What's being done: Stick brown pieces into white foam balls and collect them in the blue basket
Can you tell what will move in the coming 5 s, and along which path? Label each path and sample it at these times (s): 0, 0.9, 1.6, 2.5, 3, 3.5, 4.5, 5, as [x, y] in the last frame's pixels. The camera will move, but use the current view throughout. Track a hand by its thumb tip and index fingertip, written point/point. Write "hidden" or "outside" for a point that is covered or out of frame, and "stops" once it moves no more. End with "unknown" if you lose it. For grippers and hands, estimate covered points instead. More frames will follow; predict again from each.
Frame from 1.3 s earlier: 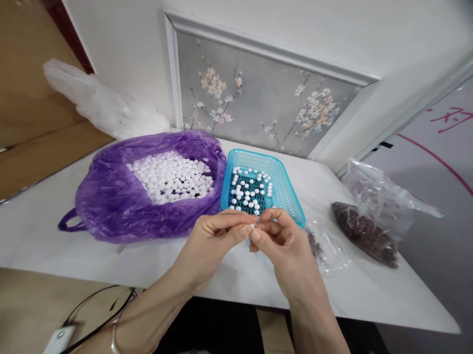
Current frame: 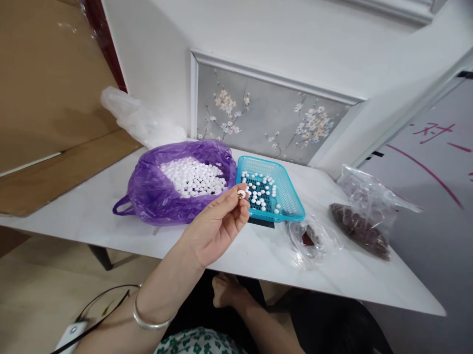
white foam ball: [242, 194] [245, 195] [241, 196] [262, 194] [265, 194] [264, 195] [269, 189] hidden
left hand: [237, 196]/[244, 188] [241, 196]/[249, 189] [235, 196]/[243, 189] [264, 191]/[263, 195] [266, 189]/[264, 196] [266, 191]/[262, 194] [273, 187]/[267, 185] [253, 179]/[264, 173]
right hand: [210, 297]/[210, 287] [205, 292]/[205, 282] [251, 336]/[246, 353] [266, 196]/[265, 197] [268, 198]/[270, 198] [263, 197]/[269, 199] [272, 196]/[276, 195] unknown

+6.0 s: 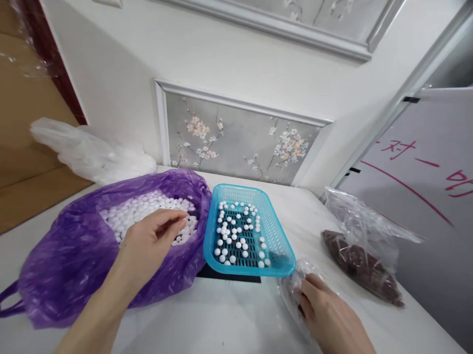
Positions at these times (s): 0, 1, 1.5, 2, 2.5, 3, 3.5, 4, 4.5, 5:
white foam ball: hidden hidden hidden [222, 264] [224, 269] [226, 271] [223, 269] [224, 269] [227, 270] [229, 274]

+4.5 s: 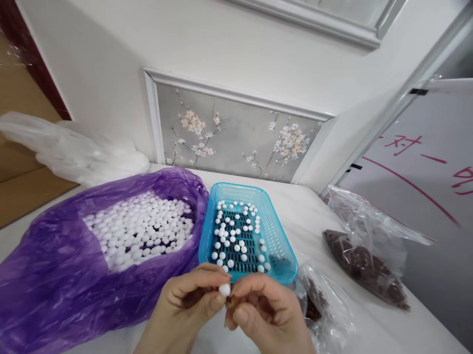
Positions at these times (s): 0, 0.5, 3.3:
left hand: [225, 293]/[225, 287] [227, 296]/[227, 294] [157, 254]/[166, 260]
right hand: [235, 314]/[235, 298] [234, 302]/[237, 299] unknown

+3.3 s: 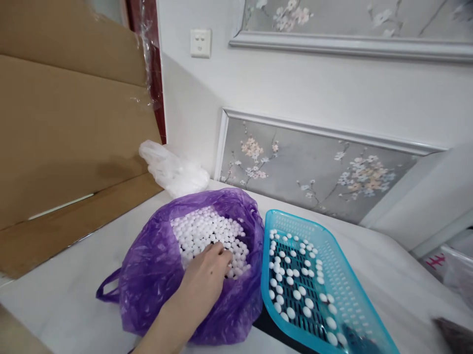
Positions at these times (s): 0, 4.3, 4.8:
left hand: [226, 264]/[232, 273] outside/[338, 343] outside/[325, 337]

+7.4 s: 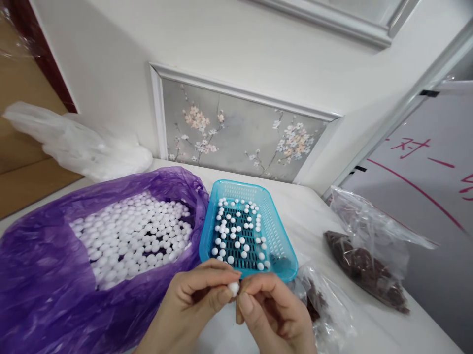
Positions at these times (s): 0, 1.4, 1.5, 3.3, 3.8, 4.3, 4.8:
white foam ball: hidden hidden hidden hidden hidden [195, 253] [244, 271]
left hand: [236, 288]/[242, 287] [237, 286]/[246, 290] [236, 284]/[245, 295] [162, 257]/[181, 255] [169, 256]/[186, 254] [197, 253]/[200, 246] [246, 271]/[243, 263]

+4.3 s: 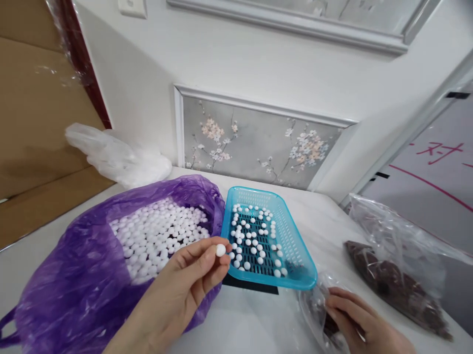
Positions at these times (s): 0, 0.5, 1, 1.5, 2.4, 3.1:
white foam ball: [220, 250] [265, 270] [261, 275] [264, 278] [264, 285] [266, 287]
small brown piece: hidden hidden [283, 284] [271, 291] [268, 292] hidden
left hand: [222, 250]/[224, 244] [267, 269]/[264, 263] [262, 269]/[263, 270] [265, 274]/[265, 276] [268, 285]/[265, 285] [271, 290]/[269, 288]
right hand: [331, 305]/[325, 304] [314, 292]/[310, 294] [288, 287]/[287, 285] [275, 298]/[276, 297] [269, 296]/[275, 295] [266, 294]/[276, 296]

